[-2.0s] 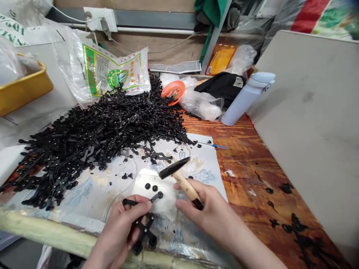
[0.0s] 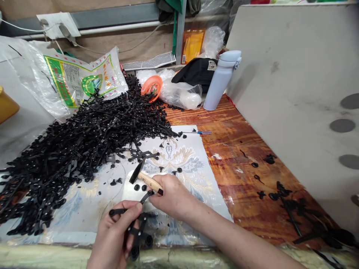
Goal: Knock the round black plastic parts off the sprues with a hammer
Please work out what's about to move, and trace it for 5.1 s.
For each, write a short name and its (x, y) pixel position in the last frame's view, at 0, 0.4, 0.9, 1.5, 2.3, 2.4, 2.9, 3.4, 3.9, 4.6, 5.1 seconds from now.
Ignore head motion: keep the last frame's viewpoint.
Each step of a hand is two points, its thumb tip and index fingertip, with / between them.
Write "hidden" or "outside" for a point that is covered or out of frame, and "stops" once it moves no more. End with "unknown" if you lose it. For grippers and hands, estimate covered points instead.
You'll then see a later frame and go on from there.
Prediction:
wooden-handled hammer: (150, 182) (162, 172) (173, 190) (177, 186) (154, 187) (153, 186) (157, 183) (159, 178) (166, 178) (156, 192) (155, 189)
black plastic cross-linked piece: (138, 221) (137, 223) (136, 227) (134, 228) (137, 227) (138, 227) (134, 226) (137, 220) (128, 229) (128, 234) (129, 231)
left hand: (141, 200)/(138, 210) (140, 199)/(138, 209) (140, 201)/(136, 212) (141, 201)/(137, 211) (140, 203)/(140, 212) (142, 205)/(144, 210) (137, 206)/(137, 204) (135, 221)/(142, 205) (132, 204)/(131, 215) (134, 210)/(132, 220) (134, 205)/(133, 216)
right hand: (155, 199)/(149, 195) (157, 186)/(153, 176) (177, 199)/(161, 183) (179, 199)/(163, 184) (156, 205)/(152, 202) (157, 205)/(151, 202) (159, 205)/(153, 196) (149, 197)/(158, 200) (164, 200)/(157, 191) (160, 199)/(158, 204) (159, 198)/(156, 198)

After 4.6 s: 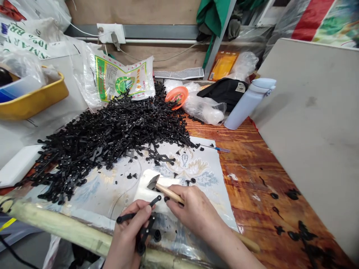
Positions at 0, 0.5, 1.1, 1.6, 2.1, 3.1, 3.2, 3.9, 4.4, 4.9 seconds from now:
wooden-handled hammer: (170, 194) (169, 191) (170, 185) (170, 184) (170, 184) (176, 185) (173, 187) (171, 186) (171, 186) (189, 174)
black plastic cross-linked piece: (144, 225) (145, 223) (153, 220) (159, 219) (160, 218) (159, 222) (159, 222) (156, 221) (157, 221) (159, 223)
left hand: (153, 204)/(147, 213) (153, 200)/(149, 210) (163, 200)/(158, 206) (170, 201)/(165, 204) (169, 199)/(166, 203) (170, 204)/(165, 206) (170, 203)/(166, 206) (164, 201)/(161, 203) (165, 202)/(163, 205) (167, 202)/(162, 209)
right hand: (174, 202)/(171, 206) (172, 201)/(169, 200) (169, 203)/(168, 196) (169, 202)/(170, 197) (170, 202)/(172, 197) (177, 203)/(172, 194) (175, 204)/(170, 198) (172, 203)/(168, 197) (172, 202)/(169, 197) (193, 186)/(182, 181)

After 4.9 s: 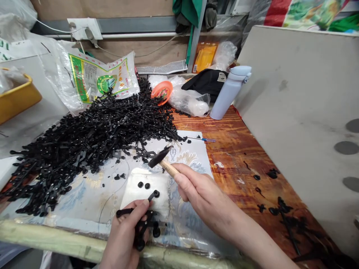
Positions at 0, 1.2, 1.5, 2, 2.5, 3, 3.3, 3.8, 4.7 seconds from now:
wooden-handled hammer: (170, 169) (172, 196) (170, 201) (171, 197) (181, 183) (173, 203) (172, 200) (177, 191) (160, 186)
black plastic cross-linked piece: (144, 221) (139, 225) (140, 224) (140, 225) (138, 222) (140, 225) (139, 225) (138, 222) (136, 219)
round black plastic cap: (156, 194) hidden hidden hidden (151, 198) (151, 199) (151, 199) (151, 200) (154, 198)
left hand: (151, 199)/(148, 206) (148, 197)/(144, 202) (148, 197)/(144, 203) (147, 198)/(142, 205) (145, 198)/(140, 203) (147, 201)/(143, 208) (146, 200)/(142, 206) (144, 199)/(140, 205) (141, 196)/(136, 206)
right hand: (173, 179)/(164, 177) (182, 203)/(170, 192) (183, 206)/(170, 194) (179, 208)/(167, 193) (183, 187)/(175, 181) (182, 211)/(170, 196) (177, 208)/(168, 198) (178, 197)/(172, 190) (156, 203)/(158, 197)

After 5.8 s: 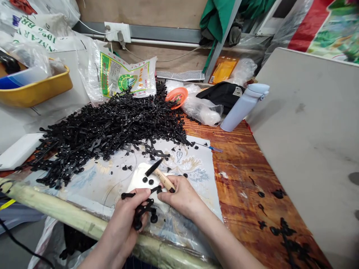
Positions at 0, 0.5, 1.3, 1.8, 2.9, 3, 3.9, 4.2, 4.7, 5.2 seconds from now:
wooden-handled hammer: (165, 180) (165, 180) (179, 194) (190, 191) (179, 184) (175, 185) (173, 184) stops
black plastic cross-linked piece: (144, 208) (143, 210) (145, 215) (144, 213) (138, 205) (134, 203) (143, 204) (141, 202) (141, 197) (140, 196)
round black plastic cap: (159, 190) (159, 191) (158, 191) (158, 191) (150, 189) (148, 192) hidden hidden hidden hidden
left hand: (152, 188)/(143, 198) (153, 189)/(145, 196) (153, 192)/(147, 202) (154, 192)/(146, 200) (140, 193)/(136, 200) (134, 191)/(133, 200) (151, 195)/(146, 208) (152, 191)/(142, 206) (153, 187)/(141, 202) (153, 186)/(139, 200)
right hand: (162, 197)/(164, 191) (163, 195)/(161, 188) (187, 204)/(173, 190) (190, 202)/(177, 184) (181, 189)/(174, 179) (179, 189)/(172, 179) (176, 187)/(166, 180) (179, 185)/(170, 183) (179, 183)/(172, 188) (179, 183)/(172, 189)

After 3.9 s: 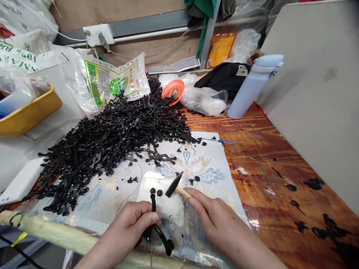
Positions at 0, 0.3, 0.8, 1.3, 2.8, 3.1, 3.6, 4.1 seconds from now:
wooden-handled hammer: (184, 194) (187, 190) (190, 190) (191, 190) (169, 191) (169, 193) (179, 187) (172, 193)
black plastic cross-linked piece: (154, 224) (151, 223) (150, 217) (150, 216) (147, 218) (145, 219) stops
left hand: (161, 212)/(158, 227) (161, 209)/(154, 226) (162, 203)/(152, 221) (161, 202)/(150, 218) (160, 207)/(152, 219) stops
right hand: (189, 198)/(176, 189) (192, 195)/(181, 192) (192, 193)/(184, 198) (191, 193)/(184, 199) (185, 202)/(169, 183) (187, 204)/(170, 190) (190, 200)/(172, 179) (185, 198)/(171, 185)

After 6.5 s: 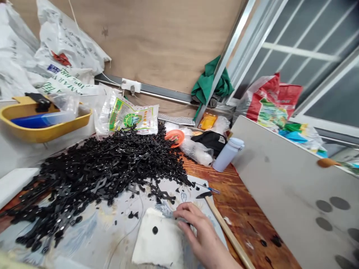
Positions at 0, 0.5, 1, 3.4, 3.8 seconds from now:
round black plastic cap: hidden hidden (190, 185) (172, 221) (165, 224)
right hand: (182, 220)/(173, 218) (186, 186)/(185, 180) (190, 177)/(189, 184) (176, 223)/(171, 222) (196, 222)/(188, 216)

